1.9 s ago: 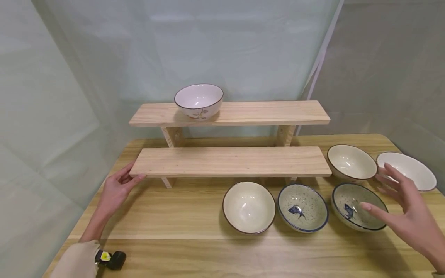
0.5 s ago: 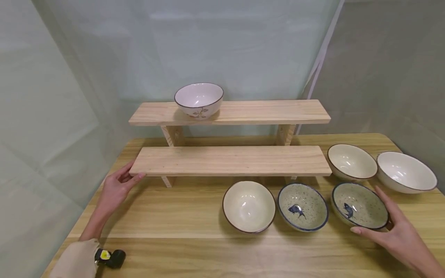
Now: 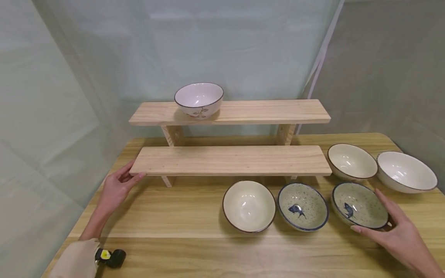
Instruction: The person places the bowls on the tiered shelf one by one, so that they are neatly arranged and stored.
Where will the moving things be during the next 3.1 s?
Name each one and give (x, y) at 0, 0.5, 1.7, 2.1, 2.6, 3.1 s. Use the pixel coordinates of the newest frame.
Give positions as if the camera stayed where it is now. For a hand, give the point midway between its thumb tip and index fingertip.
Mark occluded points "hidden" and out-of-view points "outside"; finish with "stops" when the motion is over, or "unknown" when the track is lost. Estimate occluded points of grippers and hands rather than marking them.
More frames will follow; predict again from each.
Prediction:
speckled blue-rimmed fish bowl: (360, 206) (361, 204) (344, 170) (326, 156) (308, 142) hidden
right hand: (361, 208) (364, 206) (345, 174) (327, 160) (309, 145) unknown

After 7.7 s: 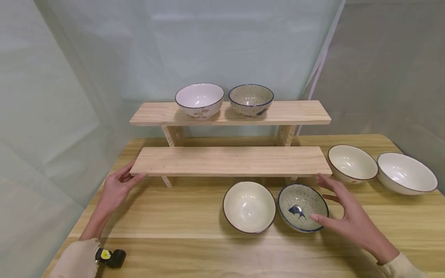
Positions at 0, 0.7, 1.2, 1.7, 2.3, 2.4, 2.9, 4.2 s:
speckled blue-rimmed fish bowl: (303, 208) (303, 208) (304, 208) (304, 208) (312, 199) (314, 196) (321, 179) (316, 122)
right hand: (307, 195) (303, 210) (302, 208) (302, 210) (312, 202) (315, 199) (322, 183) (317, 123)

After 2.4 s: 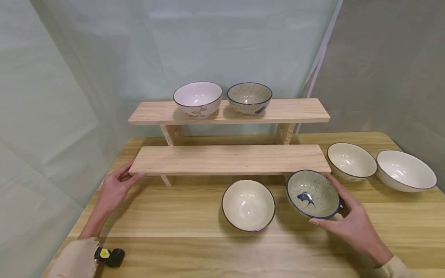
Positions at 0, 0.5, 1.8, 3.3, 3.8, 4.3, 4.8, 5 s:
speckled blue-rimmed fish bowl: (313, 195) (319, 177) (315, 121) (303, 98) stops
right hand: (314, 197) (321, 181) (316, 121) (304, 95) (304, 92) (311, 91) (321, 118) (313, 137)

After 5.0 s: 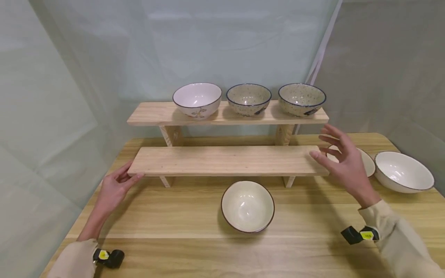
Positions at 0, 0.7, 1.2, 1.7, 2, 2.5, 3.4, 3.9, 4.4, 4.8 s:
cream bowl with brown rim: (248, 206) (248, 206) (248, 206) (248, 206) (248, 206) (248, 206) (246, 207) (246, 206) (245, 203) (239, 194)
right hand: (312, 138) (286, 184) (266, 203) (256, 208) (253, 208) (251, 206) (249, 208) (247, 207) (246, 204) (241, 195)

